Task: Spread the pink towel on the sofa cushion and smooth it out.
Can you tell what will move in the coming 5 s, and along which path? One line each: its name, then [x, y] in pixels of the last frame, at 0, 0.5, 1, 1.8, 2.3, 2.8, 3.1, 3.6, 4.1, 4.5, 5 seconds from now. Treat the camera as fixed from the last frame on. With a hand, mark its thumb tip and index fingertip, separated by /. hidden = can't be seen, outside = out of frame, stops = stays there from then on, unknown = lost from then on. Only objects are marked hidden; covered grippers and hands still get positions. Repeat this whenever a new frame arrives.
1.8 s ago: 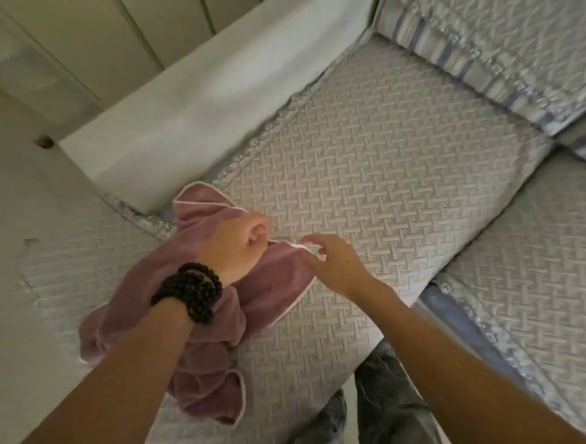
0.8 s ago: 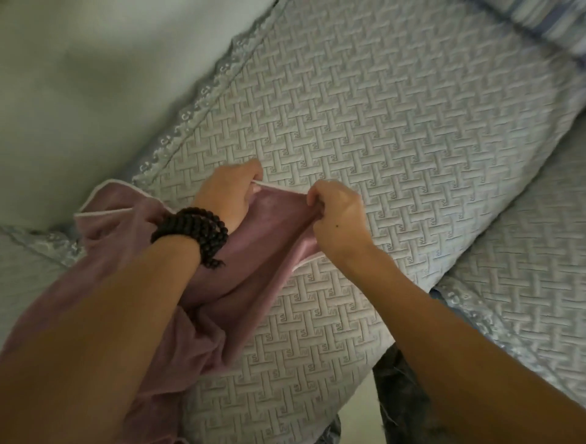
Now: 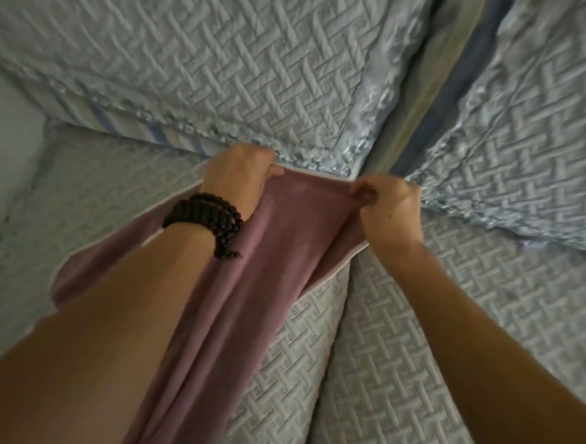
pink towel: [206, 357] [233, 300] [174, 327] [126, 304] [163, 284] [135, 336] [99, 413] [93, 423] outside outside outside
left hand: [278, 167]/[260, 177] [250, 187]/[252, 185] [164, 198]/[168, 184] [40, 187]/[38, 178] [123, 180]/[104, 154] [11, 265]/[11, 260] outside outside outside outside outside
right hand: [381, 213]/[354, 192] [334, 211]/[323, 199] [256, 219]/[251, 199] [108, 178]/[115, 188] [130, 196]/[121, 162] [125, 199]/[124, 164] [1, 318]/outside outside outside outside outside

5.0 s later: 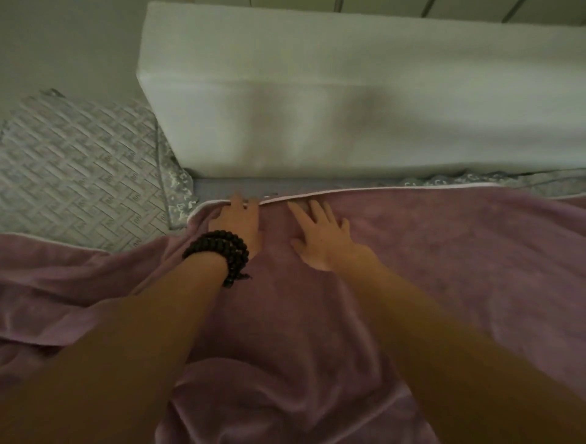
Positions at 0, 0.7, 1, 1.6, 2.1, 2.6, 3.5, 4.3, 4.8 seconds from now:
pink towel: [348, 334] [326, 337] [287, 332] [183, 339] [194, 312] [169, 338] [187, 423] outside outside
left hand: [259, 232]/[254, 203] [139, 253]/[150, 247] [15, 261]/[36, 257] outside [28, 229]/[19, 194] [1, 310]/[2, 267] outside outside outside
right hand: [293, 240]/[293, 202] [291, 256]/[295, 218] [96, 260]/[103, 251] [23, 210]/[31, 216] [22, 241]/[21, 201] [9, 288]/[20, 252] outside outside outside

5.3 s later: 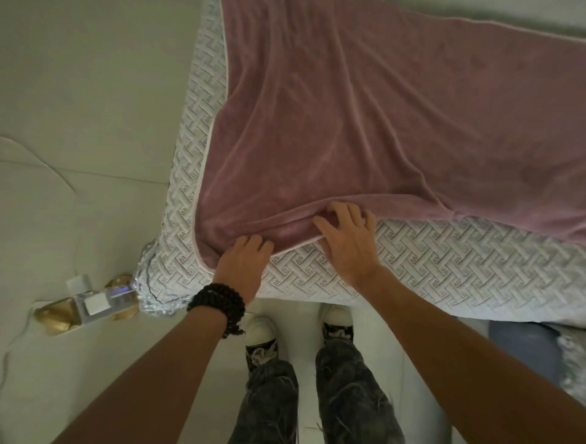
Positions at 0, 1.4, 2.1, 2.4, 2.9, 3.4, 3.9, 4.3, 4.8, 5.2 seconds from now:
pink towel: [449, 124] [416, 121] [393, 144] [404, 139] [408, 142] [397, 146] [401, 131] [396, 150] [417, 157] [409, 151]
left hand: [250, 266]/[264, 253] [411, 253]/[419, 228] [398, 297]/[405, 288] [371, 303]/[378, 287] [373, 311]/[373, 301] [518, 315]/[525, 290] [543, 262]/[533, 262] [514, 324]/[510, 307] outside outside
right hand: [320, 238]/[319, 221] [490, 243]/[480, 216] [474, 307]/[465, 291] [483, 321]/[475, 310] [475, 322]/[467, 306] [565, 308]/[558, 290] [569, 255]/[572, 242] [573, 345]/[571, 329] outside outside

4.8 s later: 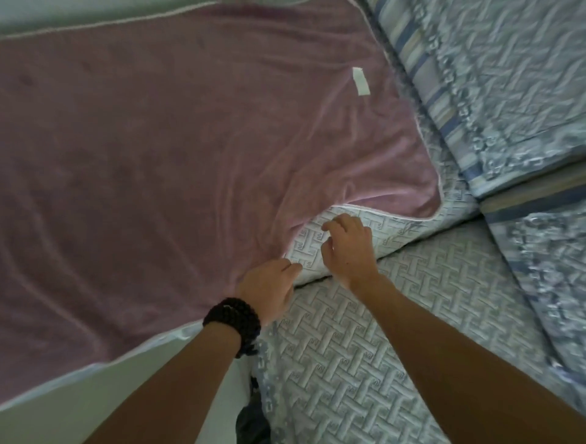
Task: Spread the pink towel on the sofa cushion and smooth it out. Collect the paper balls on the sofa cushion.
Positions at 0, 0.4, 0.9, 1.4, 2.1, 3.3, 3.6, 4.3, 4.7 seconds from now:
pink towel: [137, 179] [169, 167] [218, 162] [280, 159] [292, 163] [220, 141] stops
left hand: [290, 282]/[299, 272] [283, 229]/[286, 212] [345, 262]/[342, 261] [399, 223]/[399, 205] [424, 236]/[423, 228] [295, 200]/[298, 144] [62, 224]/[61, 92] unknown
right hand: [332, 244]/[327, 230] [344, 206]/[342, 204] [412, 240]/[402, 224] [429, 214]/[424, 210] [457, 216]/[455, 207] [361, 179]/[378, 148] [252, 148]/[262, 89] unknown

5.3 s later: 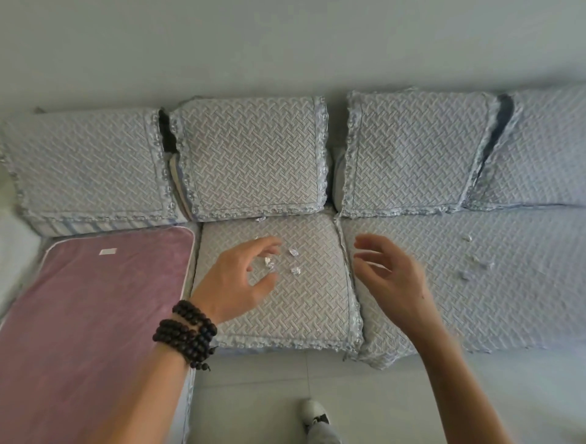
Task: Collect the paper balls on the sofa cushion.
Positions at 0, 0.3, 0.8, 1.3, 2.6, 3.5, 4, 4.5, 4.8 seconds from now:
left hand: [278, 273]/[279, 237] [267, 237]/[267, 213] [265, 230]/[266, 224] [273, 267]/[273, 258] [254, 244]/[254, 241] [249, 236]/[251, 238] [264, 226]/[261, 232] [338, 221]/[329, 224] [389, 244]/[381, 243]
right hand: [355, 260]/[355, 240] [309, 224]/[308, 211] [286, 223]/[284, 219] [284, 269]/[284, 248] [265, 225]/[258, 218] [271, 221]/[264, 214] [277, 223]/[277, 228] [354, 227]/[354, 230] [409, 255]/[410, 252]

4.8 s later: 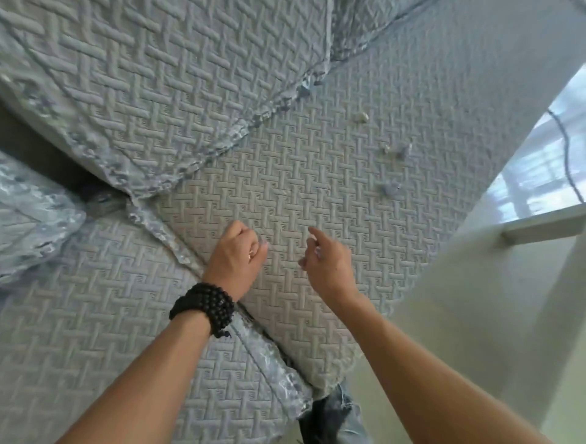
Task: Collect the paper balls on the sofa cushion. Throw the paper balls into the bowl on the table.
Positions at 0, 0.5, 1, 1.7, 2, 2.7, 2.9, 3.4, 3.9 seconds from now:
left hand: [263, 243]/[248, 257] [365, 204]/[357, 208] [350, 150]/[362, 144] [368, 134]/[361, 141] [398, 121]/[391, 133] outside unknown
right hand: [312, 238]/[308, 224] [399, 206]/[398, 172] [398, 159]/[390, 144] [385, 148]/[388, 159] [419, 123]/[421, 140] outside unknown

